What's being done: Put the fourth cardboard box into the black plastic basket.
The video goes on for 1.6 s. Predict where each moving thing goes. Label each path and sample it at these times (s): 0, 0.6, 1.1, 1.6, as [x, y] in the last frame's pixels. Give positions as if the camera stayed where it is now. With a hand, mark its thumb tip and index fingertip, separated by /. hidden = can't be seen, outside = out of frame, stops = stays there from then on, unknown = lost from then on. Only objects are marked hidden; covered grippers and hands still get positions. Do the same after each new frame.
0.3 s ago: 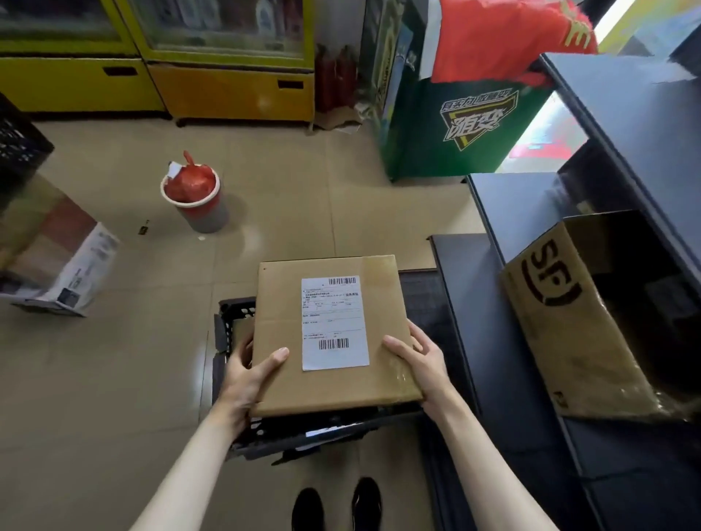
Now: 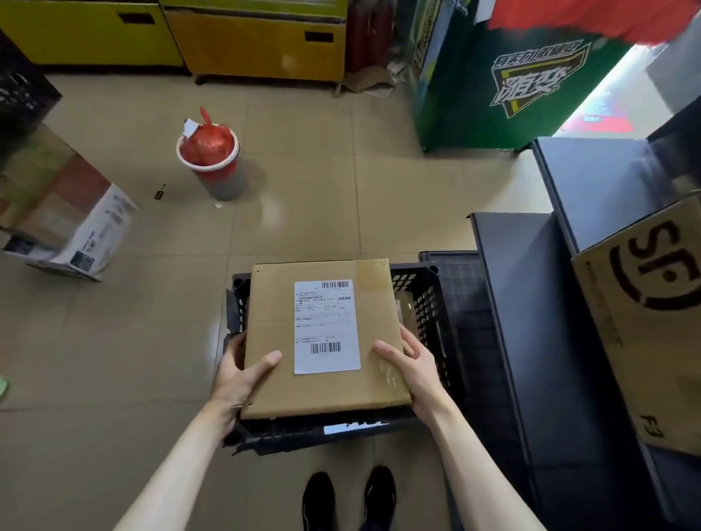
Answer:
square cardboard box with white shipping label: [323, 336] [299, 347] stops
left hand: [281, 356]/[257, 331] [265, 364]/[255, 348] [267, 361]/[256, 346] [264, 358]/[240, 342]
right hand: [374, 348]/[386, 320] [340, 355]/[352, 333] [338, 353]/[349, 332] [334, 347]/[352, 329]

